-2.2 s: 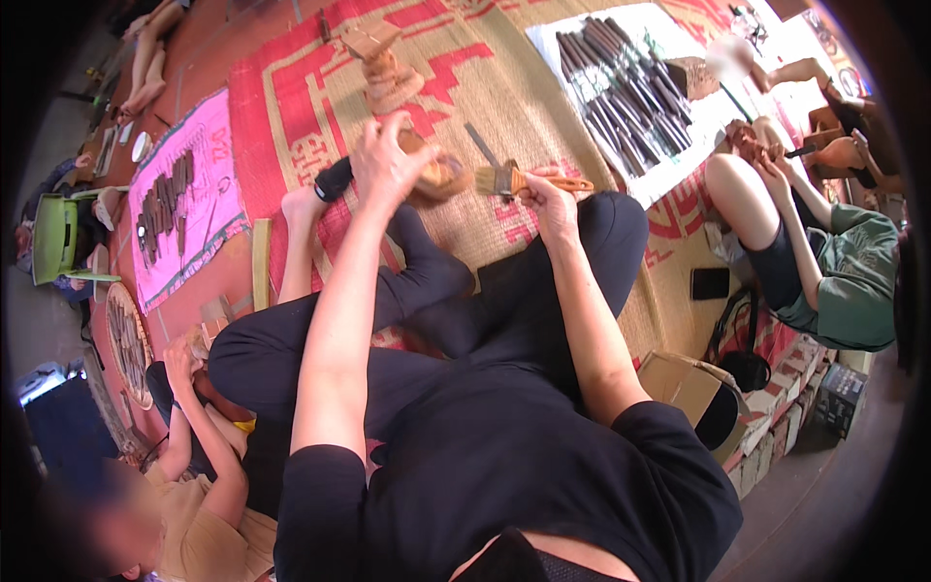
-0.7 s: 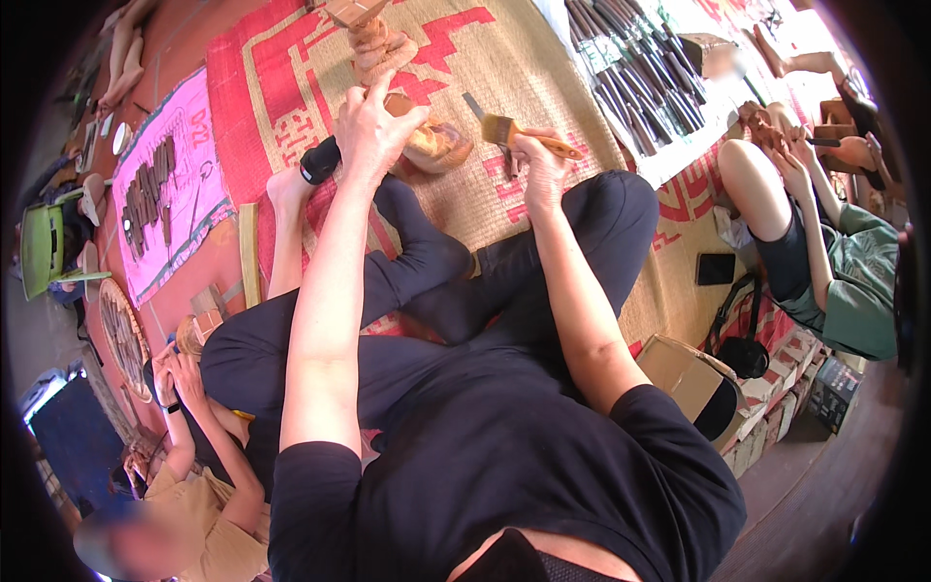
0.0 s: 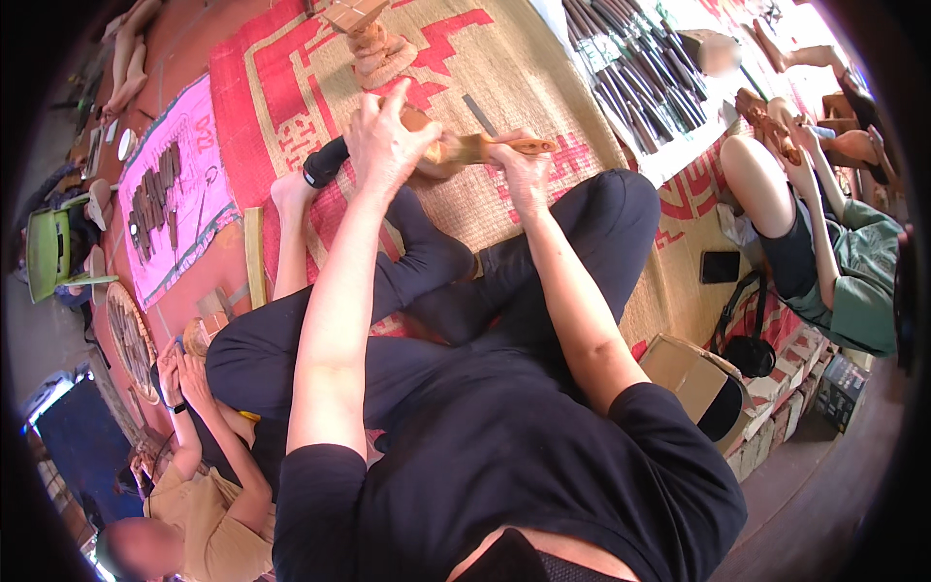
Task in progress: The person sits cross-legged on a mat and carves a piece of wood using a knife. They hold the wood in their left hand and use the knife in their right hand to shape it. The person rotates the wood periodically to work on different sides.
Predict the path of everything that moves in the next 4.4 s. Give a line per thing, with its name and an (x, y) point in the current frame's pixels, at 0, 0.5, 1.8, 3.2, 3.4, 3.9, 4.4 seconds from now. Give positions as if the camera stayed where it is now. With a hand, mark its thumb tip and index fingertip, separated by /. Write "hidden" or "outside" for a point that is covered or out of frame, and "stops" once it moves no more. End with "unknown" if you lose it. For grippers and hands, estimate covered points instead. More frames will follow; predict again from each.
carved wooden figurine: (432, 147) (439, 152) (419, 161) (430, 163) stops
wooden-handled paintbrush: (495, 147) (505, 138) (488, 155) (479, 110) (481, 126) (483, 111) (499, 154)
left hand: (435, 129)/(407, 83) (442, 133)/(413, 85) (399, 163)/(387, 117) (418, 158)/(410, 118) stops
right hand: (491, 144)/(497, 144) (498, 138)/(501, 136) (479, 153)/(485, 153) (466, 114)/(474, 113) (470, 126)/(479, 126) (468, 109)/(473, 106) (491, 154)/(495, 155)

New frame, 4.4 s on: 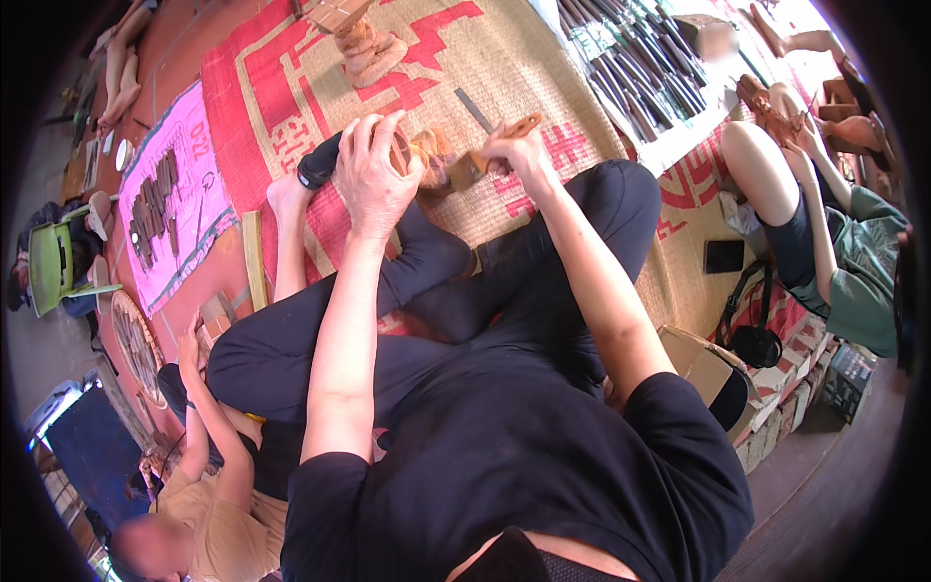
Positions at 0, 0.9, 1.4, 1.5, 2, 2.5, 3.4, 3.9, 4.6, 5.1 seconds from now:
carved wooden figurine: (422, 159) (427, 164) (425, 160) (429, 160) (425, 160) (423, 160) (425, 142) (428, 144) (433, 145) (429, 120)
wooden-handled paintbrush: (493, 147) (473, 112) (484, 144) (484, 113) (489, 153) (498, 162) (494, 172) (504, 159) (497, 166) (514, 160)
left hand: (406, 158)/(400, 113) (415, 163)/(409, 119) (407, 161)/(404, 116) (409, 160)/(407, 115) (404, 161)/(401, 116) (400, 159)/(394, 117) (403, 118)/(373, 87) (416, 110)/(378, 84) (411, 175)/(425, 92) (422, 126)/(391, 84)
right hand: (485, 148)/(489, 149) (466, 108)/(473, 107) (478, 148)/(485, 145) (474, 114)/(478, 113) (484, 156)/(491, 155) (486, 169)/(495, 169) (484, 176)/(491, 173) (495, 158)/(500, 157) (487, 165)/(493, 164) (503, 155)/(508, 154)

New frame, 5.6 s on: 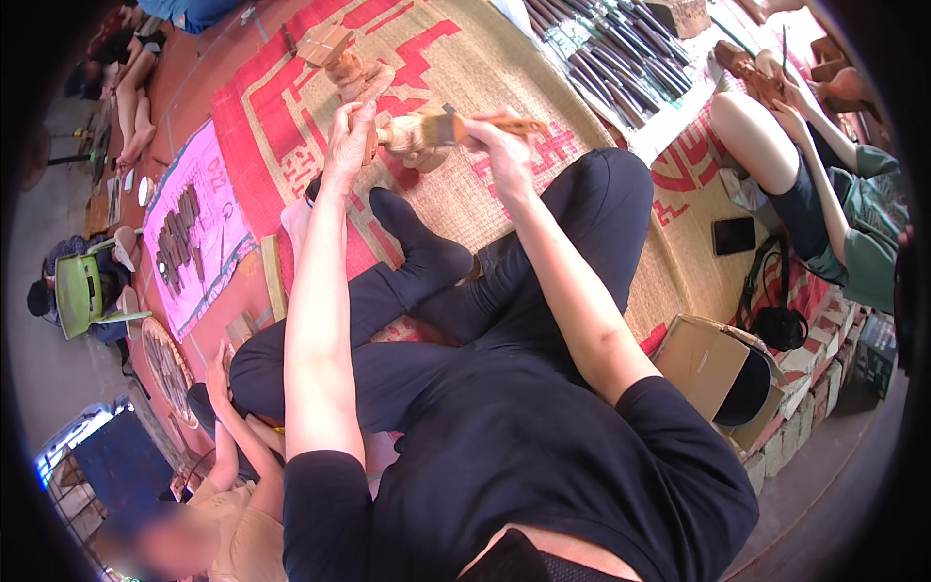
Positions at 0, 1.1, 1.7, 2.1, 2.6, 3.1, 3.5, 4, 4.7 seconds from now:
carved wooden figurine: (404, 138) (411, 137) (416, 138) (410, 147) (415, 153) (426, 151) (425, 151) (407, 141) (408, 134)
wooden-handled paintbrush: (477, 129) (454, 120) (502, 108) (475, 91) (454, 110) (502, 103) (506, 108) (463, 118) (470, 124)
left hand: (370, 104)/(361, 105) (396, 109)/(374, 100) (397, 119)/(376, 103) (397, 135)/(379, 111) (404, 145)/(388, 115) (417, 149)/(400, 116) (414, 148)/(397, 116) (384, 115)/(370, 107) (385, 101)/(371, 100)
right hand: (471, 122)/(477, 121) (445, 119)/(452, 116) (489, 103)/(495, 102) (469, 93)/(472, 90) (462, 96)/(468, 98) (491, 96)/(495, 99) (498, 102)/(501, 102) (468, 111)/(474, 111) (470, 121)/(475, 118)

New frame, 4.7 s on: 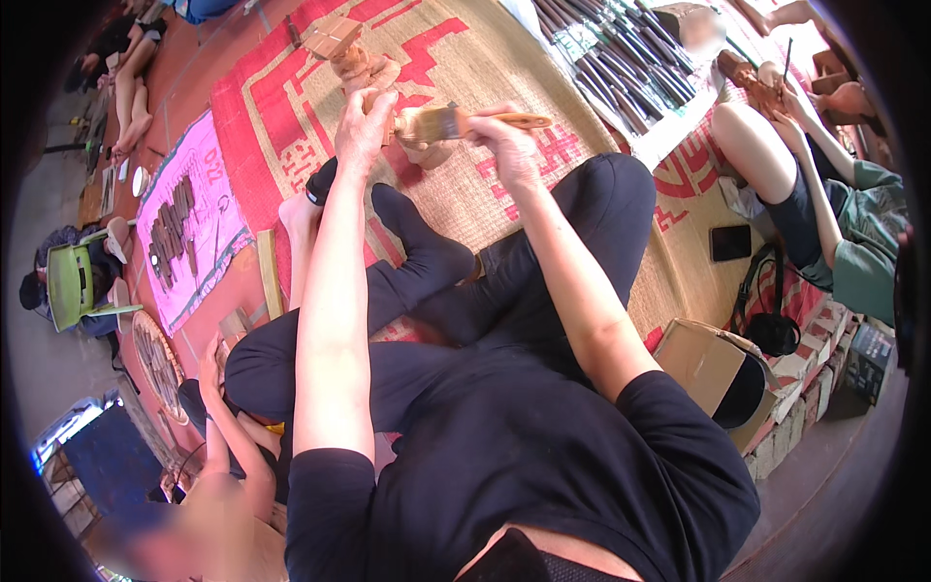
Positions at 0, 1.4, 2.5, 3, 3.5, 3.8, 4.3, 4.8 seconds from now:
carved wooden figurine: (415, 131) (414, 125) (416, 123) (418, 127) (415, 128) (420, 130) (444, 145) (442, 139)
wooden-handled paintbrush: (479, 124) (473, 153) (472, 154) (475, 156) (496, 105) (492, 141) (498, 90) (509, 146)
left hand: (394, 95)/(378, 94) (374, 96)/(364, 108) (382, 93)/(363, 103) (385, 93)/(364, 101) (383, 100)/(363, 95) (399, 113)/(361, 96) (431, 141)/(418, 92) (429, 131)/(413, 88)
right hand: (479, 120)/(483, 118) (459, 158)/(465, 154) (458, 153)/(464, 152) (459, 163)/(467, 162) (484, 108)/(490, 104) (481, 142)/(487, 140) (486, 93)/(493, 92) (498, 145)/(504, 146)

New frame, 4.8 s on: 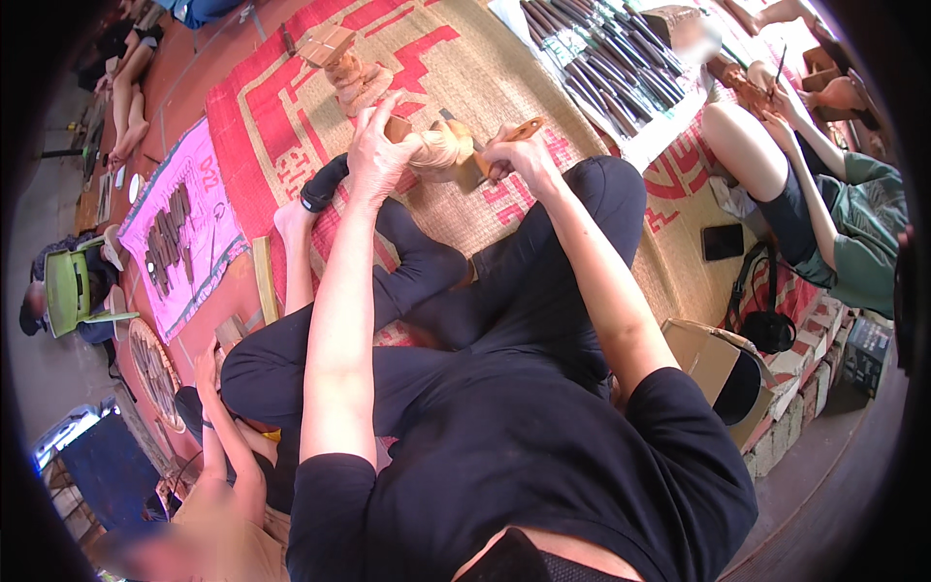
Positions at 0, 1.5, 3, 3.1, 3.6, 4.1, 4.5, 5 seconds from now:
carved wooden figurine: (431, 145) (418, 143) (407, 139) (407, 138) (418, 141) (428, 149) (433, 157) (444, 167)
wooden-handled paintbrush: (498, 151) (482, 132) (495, 136) (485, 139) (504, 126) (513, 125) (518, 117) (506, 116)
left hand: (418, 138)/(402, 96) (404, 127)/(373, 95) (382, 119)/(350, 101) (384, 119)/(351, 101) (404, 126)/(368, 98) (412, 144)/(389, 103) (413, 159)/(401, 111) (429, 182)/(429, 138)
right hand: (486, 150)/(492, 151) (474, 133)/(481, 130) (491, 136)/(495, 133) (481, 138)/(486, 135) (494, 125)/(500, 124) (502, 121)/(506, 121) (503, 113)/(508, 111) (496, 113)/(503, 110)

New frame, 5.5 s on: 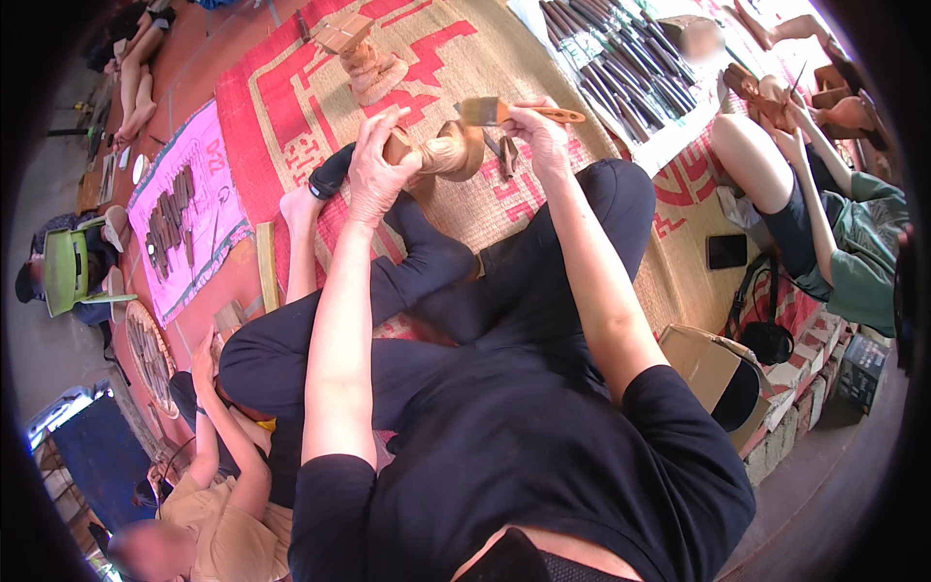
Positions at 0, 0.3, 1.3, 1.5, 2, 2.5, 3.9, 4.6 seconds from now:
carved wooden figurine: (435, 153) (435, 153) (440, 133) (430, 133) (427, 129) (426, 126) (430, 112) (429, 114)
wooden-handled paintbrush: (518, 112) (522, 114) (529, 132) (511, 131) (520, 132) (518, 143) (492, 138) (465, 150)
left hand: (419, 156)/(409, 112) (416, 153)/(405, 110) (422, 120)/(399, 92) (418, 115)/(389, 92) (404, 105)/(365, 95) (412, 114)/(379, 86) (412, 77)/(377, 70) (409, 80)/(375, 71)
right hand: (515, 112)/(522, 110) (514, 112)/(521, 110) (516, 129)/(519, 127) (513, 129)/(517, 126) (510, 132)/(514, 130) (505, 141)/(510, 138) (479, 143)/(485, 140) (458, 165)/(464, 159)

